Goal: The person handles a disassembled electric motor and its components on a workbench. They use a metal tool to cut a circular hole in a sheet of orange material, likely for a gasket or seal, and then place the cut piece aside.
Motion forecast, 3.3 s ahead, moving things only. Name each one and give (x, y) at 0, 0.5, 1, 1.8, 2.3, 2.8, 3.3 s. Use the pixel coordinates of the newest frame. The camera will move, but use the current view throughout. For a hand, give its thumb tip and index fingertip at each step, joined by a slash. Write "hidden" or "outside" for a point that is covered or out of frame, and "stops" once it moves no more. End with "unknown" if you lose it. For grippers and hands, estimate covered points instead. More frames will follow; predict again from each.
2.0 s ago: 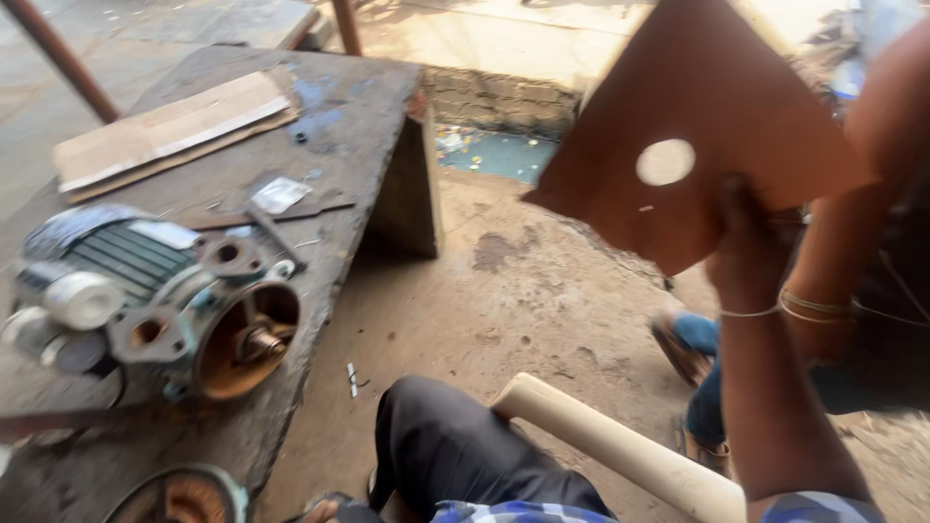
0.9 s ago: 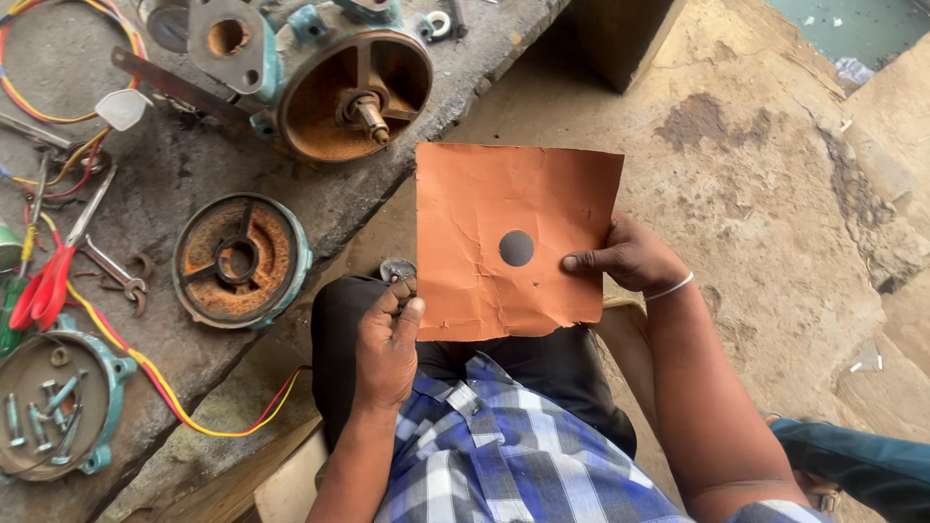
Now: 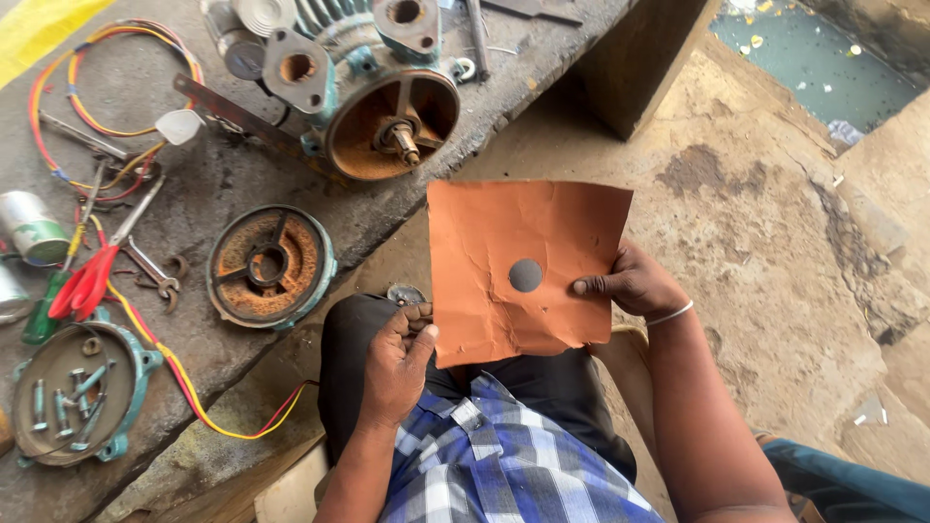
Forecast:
orange gasket sheet with hole: (525, 269) (523, 282) (571, 271) (533, 256) (528, 283) (520, 285) (518, 281)
left hand: (434, 327)/(438, 310) (426, 291)/(424, 274) (493, 361)/(503, 364) (484, 326)/(486, 320) (460, 326)/(492, 321) (438, 310)/(477, 307) (457, 315)/(478, 299)
right hand: (578, 286)/(564, 246) (573, 292)/(561, 264) (589, 237)/(586, 214) (619, 229)/(594, 232) (603, 234)/(577, 243) (601, 241)/(575, 247) (604, 235)/(572, 239)

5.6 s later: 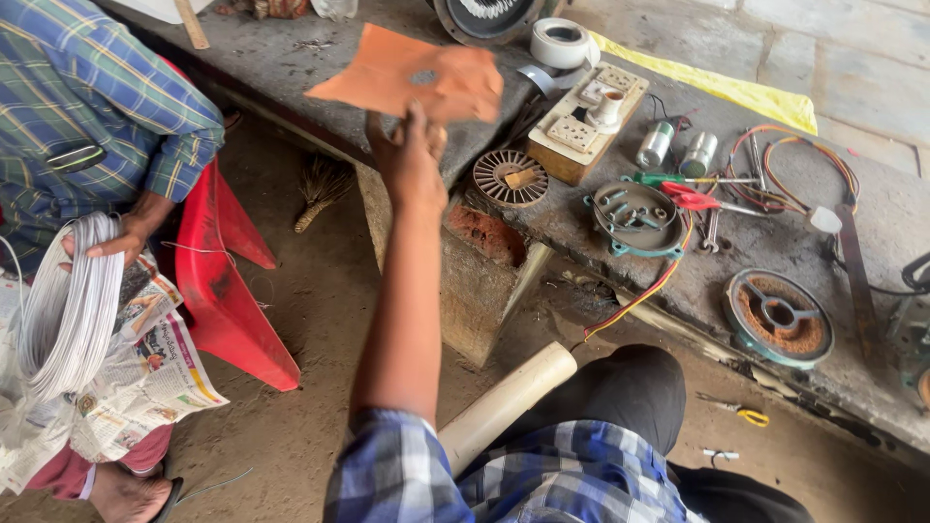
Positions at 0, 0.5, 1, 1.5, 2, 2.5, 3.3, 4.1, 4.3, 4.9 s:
orange gasket sheet with hole: (414, 78) (397, 97) stops
round vaned impeller: (510, 177) (510, 177) (510, 177) (510, 177) (510, 177) (512, 178) (503, 155) (796, 250) (788, 288) (794, 322)
left hand: (412, 93)/(367, 91) (337, 143)/(351, 145) (466, 137)/(457, 127) (566, 176)/(553, 170) (710, 181)/(709, 168) (606, 191)/(589, 148) (606, 115)/(592, 108) outside outside/(925, 321) outside/(923, 347)

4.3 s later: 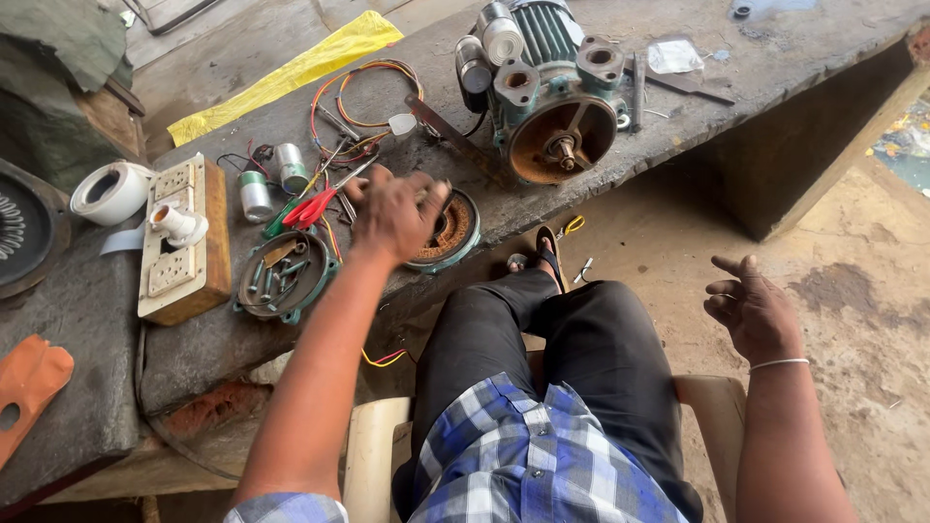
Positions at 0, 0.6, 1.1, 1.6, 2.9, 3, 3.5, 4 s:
round vaned impeller: (407, 208) (438, 219) (430, 222) stops
small white seal ring: (622, 119) (622, 119) (622, 119) hidden (196, 321) (194, 307) (221, 275) (221, 275)
left hand: (452, 181)/(436, 179) (491, 227)/(457, 190) (623, 234)/(633, 214) (673, 94)/(672, 36) (216, 323)/(161, 302) (216, 296)/(164, 278) (449, 278)/(443, 262) (470, 296)/(474, 283)
right hand: (747, 232)/(703, 239) (751, 239)/(709, 244) (745, 233)/(706, 237) (702, 248)/(693, 252) (630, 260)/(631, 260) (656, 268)/(655, 266) (668, 285)/(668, 284) (664, 284)/(660, 281)

